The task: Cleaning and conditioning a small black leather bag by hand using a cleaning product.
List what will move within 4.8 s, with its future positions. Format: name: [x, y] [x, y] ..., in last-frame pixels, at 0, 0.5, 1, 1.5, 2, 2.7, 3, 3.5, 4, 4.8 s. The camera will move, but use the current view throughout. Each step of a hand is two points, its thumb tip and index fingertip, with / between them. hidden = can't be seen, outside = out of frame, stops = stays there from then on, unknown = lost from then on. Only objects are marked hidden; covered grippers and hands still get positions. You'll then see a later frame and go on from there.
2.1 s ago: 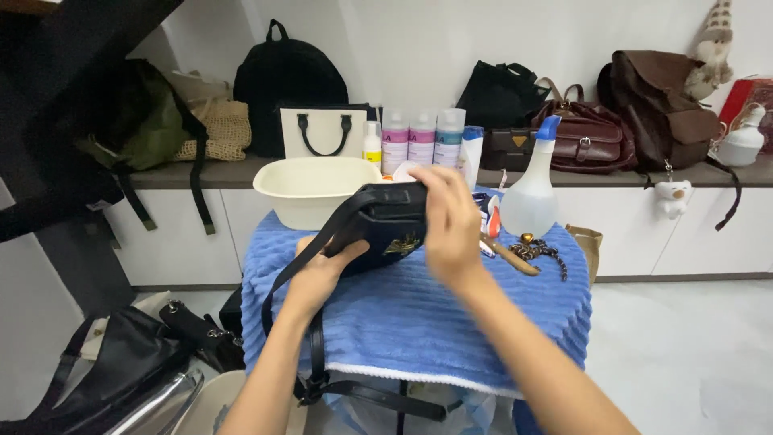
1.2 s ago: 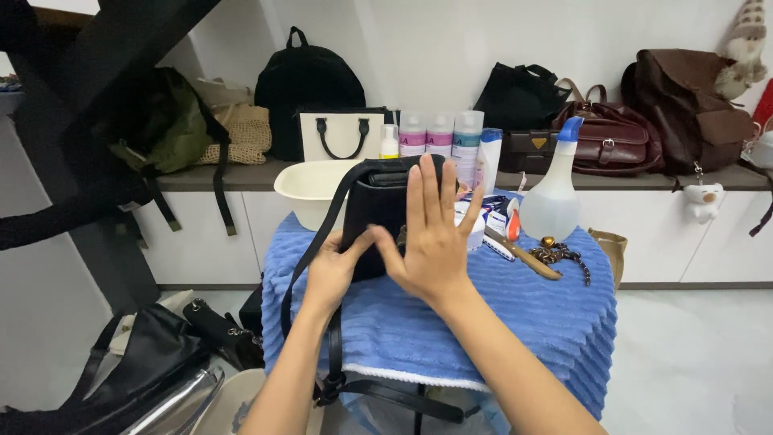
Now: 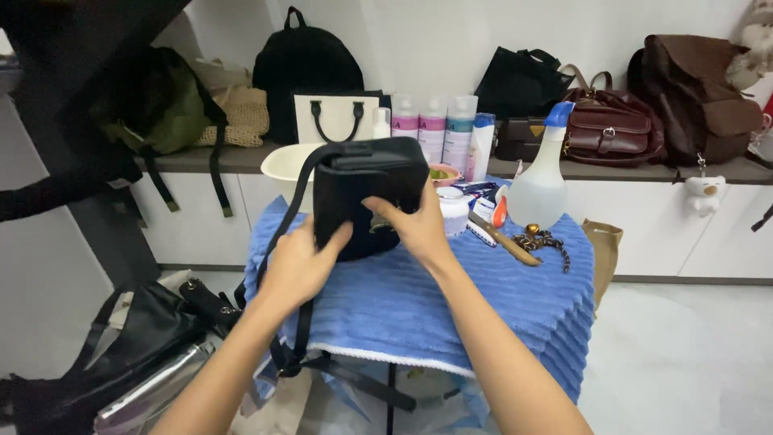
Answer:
small black leather bag with gold clasp: [368, 197] [346, 202] [350, 172] [380, 220] [357, 215] [359, 215] [352, 211] [363, 210] stops
left hand: [357, 225]/[333, 225] [338, 226]/[321, 184] [339, 201]/[306, 181] [365, 251]/[352, 212] [348, 240]/[329, 226] [348, 240]/[327, 229] [347, 233]/[325, 229] [339, 244]/[323, 242] [334, 236]/[322, 244] [334, 244]/[320, 248]
right hand: [358, 201]/[390, 169] [347, 223]/[367, 165] [412, 155]/[402, 172] [410, 179]/[425, 180] [455, 167]/[459, 191] [459, 176]/[462, 173] [356, 190]/[353, 191] [319, 243]/[305, 233] [314, 241]/[306, 201] [319, 246]/[308, 238]

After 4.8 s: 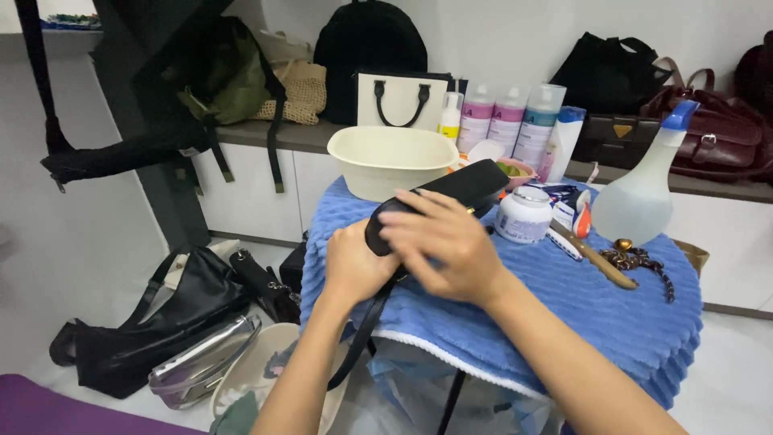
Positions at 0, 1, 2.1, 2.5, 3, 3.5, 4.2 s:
left hand: [402, 243]/[385, 246] [414, 243]/[383, 249] [405, 251]/[379, 252] [405, 249]/[376, 253] [410, 255]/[390, 249] [409, 252]/[399, 234] [408, 245]/[399, 233]
right hand: [395, 247]/[383, 237] [429, 218]/[412, 219] [408, 239]/[394, 211] [465, 215]/[453, 186] [530, 214]/[534, 199] [518, 218]/[539, 206] [440, 247]/[448, 190]

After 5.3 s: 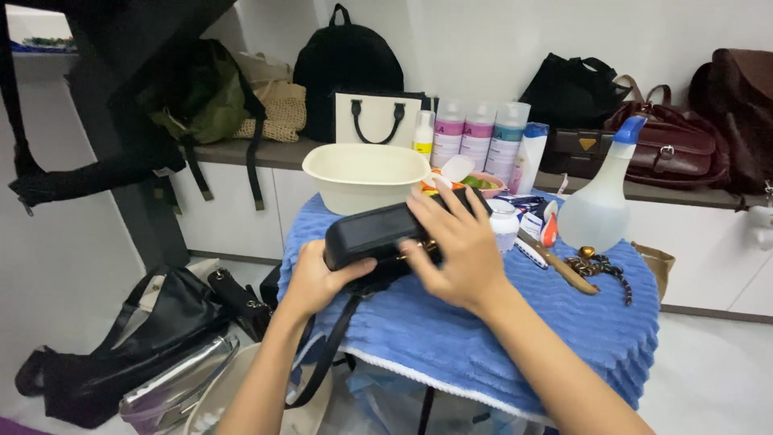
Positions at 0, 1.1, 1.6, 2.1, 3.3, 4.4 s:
left hand: [373, 264]/[362, 255] [380, 262]/[362, 261] [374, 265]/[356, 267] [379, 260]/[362, 261] [373, 257]/[347, 271] [381, 252]/[352, 271]
right hand: [403, 246]/[406, 201] [396, 287]/[393, 223] [432, 240]/[426, 211] [384, 266]/[399, 197] [421, 229]/[428, 197] [370, 279]/[382, 203]

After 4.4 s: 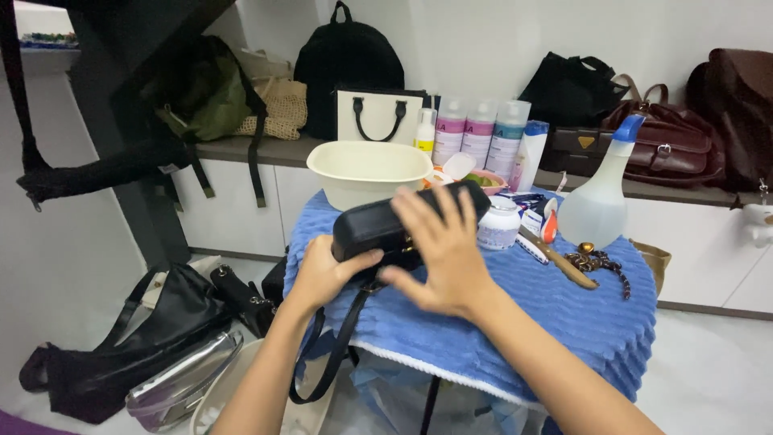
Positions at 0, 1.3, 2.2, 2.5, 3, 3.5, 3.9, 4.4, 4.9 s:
left hand: [389, 248]/[361, 266] [381, 251]/[354, 269] [382, 248]/[353, 269] [376, 252]/[345, 268] [379, 252]/[344, 265] [383, 247]/[342, 266] [383, 253]/[349, 271] [381, 242]/[350, 266] [357, 257]/[337, 263]
right hand: [380, 273]/[392, 200] [393, 257]/[385, 221] [409, 222]/[433, 181] [360, 330]/[351, 284] [508, 287]/[452, 275] [395, 263]/[408, 202] [398, 265]/[392, 225] [362, 255]/[381, 198] [328, 338]/[325, 285]

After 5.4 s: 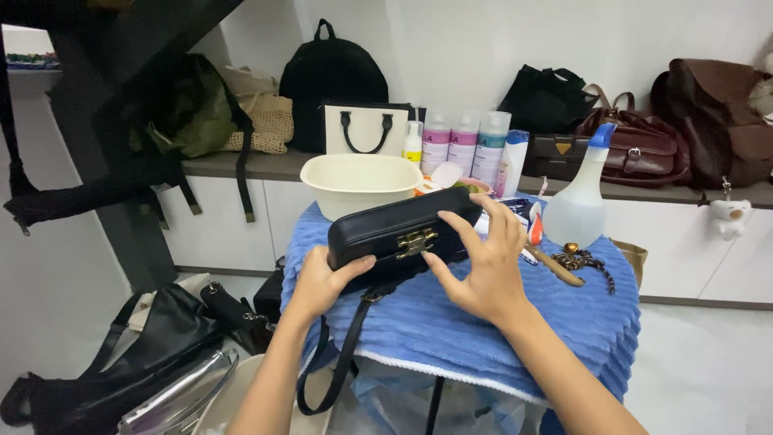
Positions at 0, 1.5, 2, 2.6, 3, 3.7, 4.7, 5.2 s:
small black leather bag with gold clasp: [405, 234] [412, 225] [411, 243] [403, 253] [403, 263] [397, 261] [400, 262] [402, 271]
left hand: [378, 250]/[343, 278] [392, 233]/[405, 178] [439, 266]/[413, 226] [443, 265]/[430, 231] [441, 279]/[431, 246] [441, 270]/[425, 241] [436, 274]/[429, 248] [431, 284]/[429, 263]
right hand: [428, 253]/[441, 214] [461, 225]/[465, 189] [498, 193]/[494, 226] [493, 198]/[493, 206] [504, 209]/[507, 205] [476, 285]/[473, 252] [479, 264]/[479, 230] [454, 275]/[458, 242]

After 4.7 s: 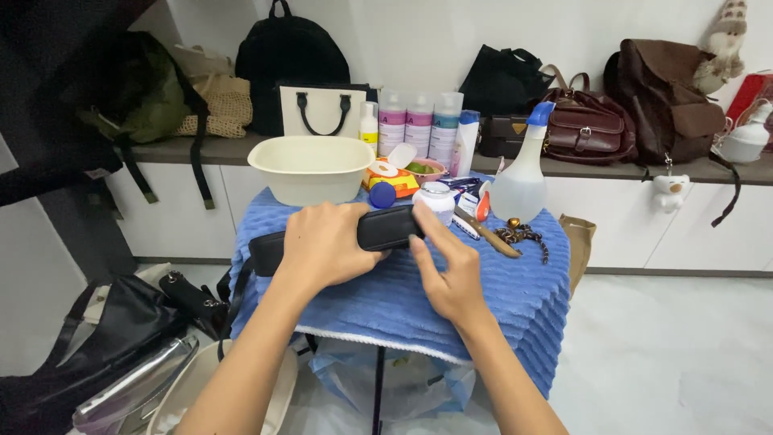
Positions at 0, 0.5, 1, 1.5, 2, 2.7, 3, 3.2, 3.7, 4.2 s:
small black leather bag with gold clasp: [338, 240] [342, 249] [342, 252] [342, 257] [342, 255] [338, 249] [337, 249] [336, 249] [337, 260] [370, 200]
left hand: [372, 251]/[367, 226] [367, 260]/[368, 240] [362, 260]/[366, 245] [368, 266]/[366, 251] [371, 260]/[361, 253] [361, 259]/[360, 242] [359, 261]/[358, 243] [359, 262]/[359, 243] [359, 278]/[364, 248] [351, 227]/[345, 198]
right hand: [412, 239]/[412, 207] [393, 252]/[398, 220] [406, 219]/[398, 233] [414, 228]/[391, 235] [378, 264]/[399, 233] [401, 234]/[403, 209] [383, 263]/[401, 209] [392, 262]/[398, 209] [394, 292]/[420, 214] [397, 297]/[408, 240]

